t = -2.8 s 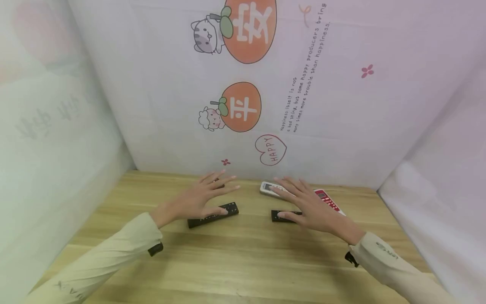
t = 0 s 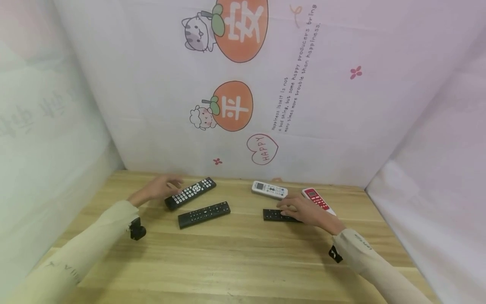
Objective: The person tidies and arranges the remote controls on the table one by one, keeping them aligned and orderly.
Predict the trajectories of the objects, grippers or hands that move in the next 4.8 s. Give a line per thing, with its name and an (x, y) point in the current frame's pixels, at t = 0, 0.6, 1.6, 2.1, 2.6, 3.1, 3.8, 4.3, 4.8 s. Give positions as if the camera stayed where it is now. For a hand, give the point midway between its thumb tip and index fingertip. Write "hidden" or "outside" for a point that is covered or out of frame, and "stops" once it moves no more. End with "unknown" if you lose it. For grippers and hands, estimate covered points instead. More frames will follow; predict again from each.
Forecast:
slim black remote control: (285, 216) (286, 218) (284, 226) (280, 228) (271, 230) (261, 239) (253, 255) (250, 260) (248, 262)
right hand: (284, 211) (284, 215) (284, 216) (281, 218) (276, 219) (268, 228) (262, 243) (259, 249) (259, 250)

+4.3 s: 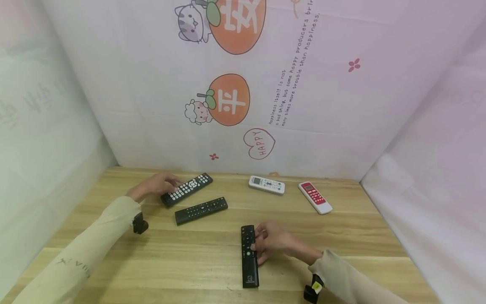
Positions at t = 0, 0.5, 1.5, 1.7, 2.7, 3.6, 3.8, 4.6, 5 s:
right hand: (258, 244) (258, 245) (262, 240) (263, 237) (274, 213) (286, 199) (293, 197) (308, 190) (314, 188)

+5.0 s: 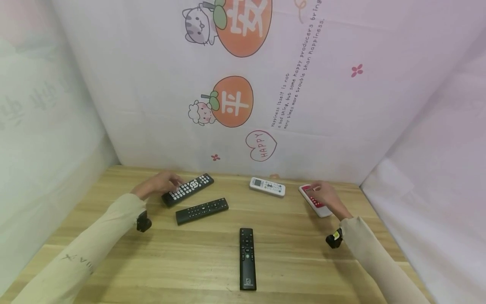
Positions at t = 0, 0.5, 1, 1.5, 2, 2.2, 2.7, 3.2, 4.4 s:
red and white remote control: (315, 201) (315, 201) (313, 205) (311, 205) (310, 206) (310, 206) (307, 205) (300, 206) (286, 215)
right hand: (315, 191) (320, 195) (317, 203) (319, 199) (319, 201) (319, 201) (317, 198) (311, 198) (296, 204)

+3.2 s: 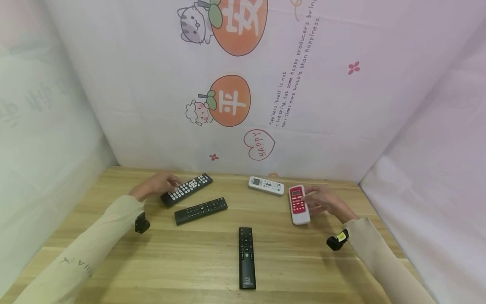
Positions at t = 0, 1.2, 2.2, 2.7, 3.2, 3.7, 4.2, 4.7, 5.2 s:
red and white remote control: (298, 204) (285, 213) (274, 228) (270, 238) (269, 245) (269, 252) stops
right hand: (309, 196) (295, 203) (283, 215) (278, 222) (278, 230) (278, 237) stops

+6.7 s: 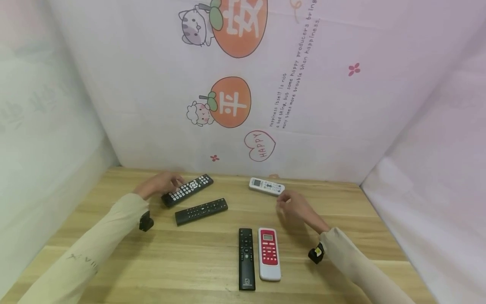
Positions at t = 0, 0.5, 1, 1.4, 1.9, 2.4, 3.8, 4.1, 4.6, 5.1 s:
white remote control: (267, 187) (267, 187) (266, 187) (266, 188) (268, 191) (268, 193) (267, 202) (267, 203) (267, 205) (271, 207)
right hand: (284, 204) (283, 195) (277, 190) (273, 190) (275, 192) (275, 185) (274, 197) (275, 198) (275, 200) (279, 201)

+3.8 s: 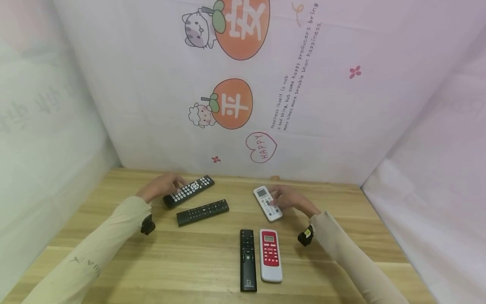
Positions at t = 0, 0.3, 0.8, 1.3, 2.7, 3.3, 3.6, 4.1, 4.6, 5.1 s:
white remote control: (268, 203) (268, 205) (268, 206) (272, 208) (284, 219) (287, 227) (288, 229) (289, 238) (292, 245) (294, 249)
right hand: (275, 199) (276, 200) (276, 201) (280, 202) (292, 210) (294, 218) (295, 220) (296, 228) (298, 233) (299, 238)

